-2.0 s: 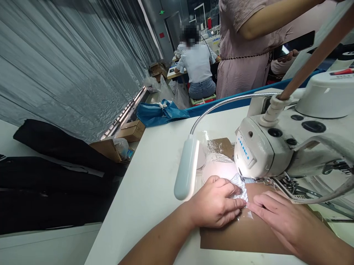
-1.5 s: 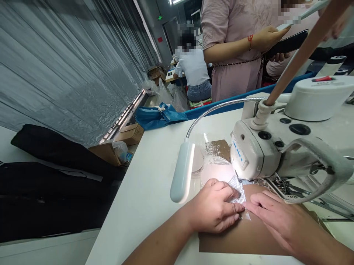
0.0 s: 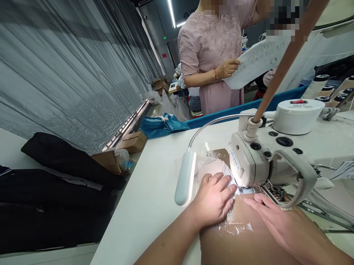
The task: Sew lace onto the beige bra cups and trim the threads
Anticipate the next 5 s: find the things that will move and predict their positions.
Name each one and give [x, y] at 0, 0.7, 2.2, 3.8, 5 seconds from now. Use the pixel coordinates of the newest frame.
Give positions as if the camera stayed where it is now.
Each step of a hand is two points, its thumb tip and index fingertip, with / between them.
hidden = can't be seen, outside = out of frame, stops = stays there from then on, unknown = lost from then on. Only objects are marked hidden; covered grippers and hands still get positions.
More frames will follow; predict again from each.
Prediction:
beige bra cup with white lace: [216, 171] [229, 202] [218, 180] [227, 254] outside
left hand: [235, 200]/[236, 188] [249, 226]/[246, 205] [228, 200]/[235, 189] [226, 226]/[225, 204] [237, 238]/[237, 230]
right hand: [268, 212]/[246, 198] [266, 223]/[256, 224] [253, 210]/[239, 200] [316, 211]/[299, 206] [242, 229]/[234, 223]

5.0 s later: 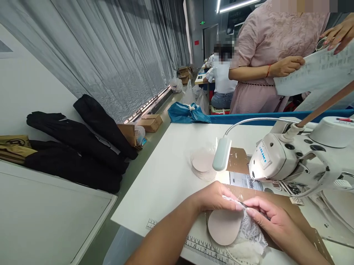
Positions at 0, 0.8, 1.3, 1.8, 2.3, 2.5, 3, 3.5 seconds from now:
beige bra cup with white lace: [232, 228] [238, 234] [238, 236] [244, 239] [242, 240] [243, 238] [235, 231] [271, 253]
beige bra cup with white lace: [202, 162] [202, 162] [202, 162] [202, 162] [202, 162] [202, 162] [217, 180] [222, 209]
small metal thread snips: [252, 209] [252, 211] [263, 222] [259, 216] [243, 215] [252, 209] hidden hidden
left hand: [244, 211]/[241, 208] [237, 199]/[238, 195] [237, 224]/[232, 214] [247, 223]/[242, 218] [249, 225]/[245, 221] [248, 224]/[245, 220] [216, 177]/[215, 163] [225, 186]/[221, 189]
right hand: [246, 209]/[238, 205] [242, 211]/[239, 215] [253, 223]/[255, 230] [249, 215]/[242, 211] [246, 215]/[241, 219] [252, 207]/[245, 207] [249, 240]/[243, 250] unknown

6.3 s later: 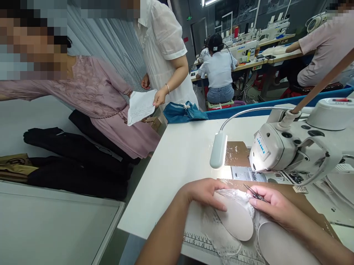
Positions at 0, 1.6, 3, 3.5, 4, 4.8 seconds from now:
beige bra cup with white lace: [233, 216] [233, 217] [243, 205] [233, 203] [225, 219] [224, 209]
small metal thread snips: hidden [255, 191] [276, 232] [257, 198] [263, 193] hidden
left hand: [231, 214]/[235, 200] [240, 202]/[242, 202] [239, 204]/[234, 204] [226, 194]/[221, 190] [226, 206]/[224, 203] [240, 199]/[238, 196]

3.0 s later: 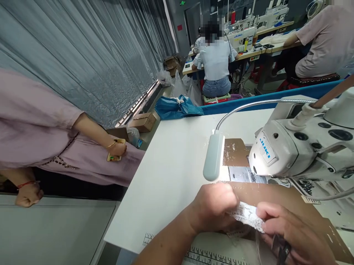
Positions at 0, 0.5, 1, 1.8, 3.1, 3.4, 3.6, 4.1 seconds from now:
beige bra cup with white lace: [279, 252] [279, 252] [279, 252] [279, 252] [279, 252] [277, 256] [241, 252] [199, 157]
beige bra cup with white lace: [243, 219] [232, 224] [221, 250] [221, 234] [225, 243] [226, 264] [211, 226] [160, 165]
small metal thread snips: [280, 247] [258, 205] [264, 199] hidden [307, 220] [319, 259] [268, 229] hidden
left hand: [238, 212]/[232, 212] [223, 203]/[218, 196] [224, 218]/[221, 211] [239, 209]/[237, 203] [224, 188]/[225, 186] [216, 215]/[215, 213] [192, 199]/[197, 198] [179, 170]/[175, 165]
right hand: [264, 230]/[264, 235] [246, 203]/[241, 208] [248, 201]/[248, 202] [256, 197]/[245, 190] [283, 232]/[286, 224] [296, 249]/[286, 245] [262, 233]/[248, 227] [209, 190]/[206, 188]

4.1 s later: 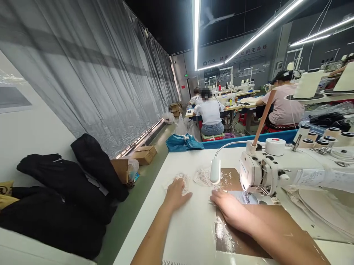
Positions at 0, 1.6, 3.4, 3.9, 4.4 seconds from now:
beige bra cup with white lace: hidden [235, 252] [179, 228] stops
left hand: [188, 192]/[185, 188] [241, 256]/[236, 237] outside/[257, 260] outside/[235, 227] [246, 261]/outside
right hand: [214, 206]/[212, 205] [273, 250]/[260, 231] outside unknown

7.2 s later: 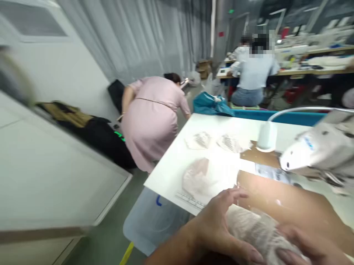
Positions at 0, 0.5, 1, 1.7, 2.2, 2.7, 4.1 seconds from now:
beige bra cup with white lace: [257, 234] [272, 243] [281, 255] [290, 254] [307, 258] [261, 164] [265, 174]
left hand: outside/[253, 205] [275, 254]/[269, 240] [278, 235]/[271, 247] [290, 239]/[279, 242] [316, 245]/[294, 238] [264, 169]/[260, 176] [277, 181]/[285, 181]

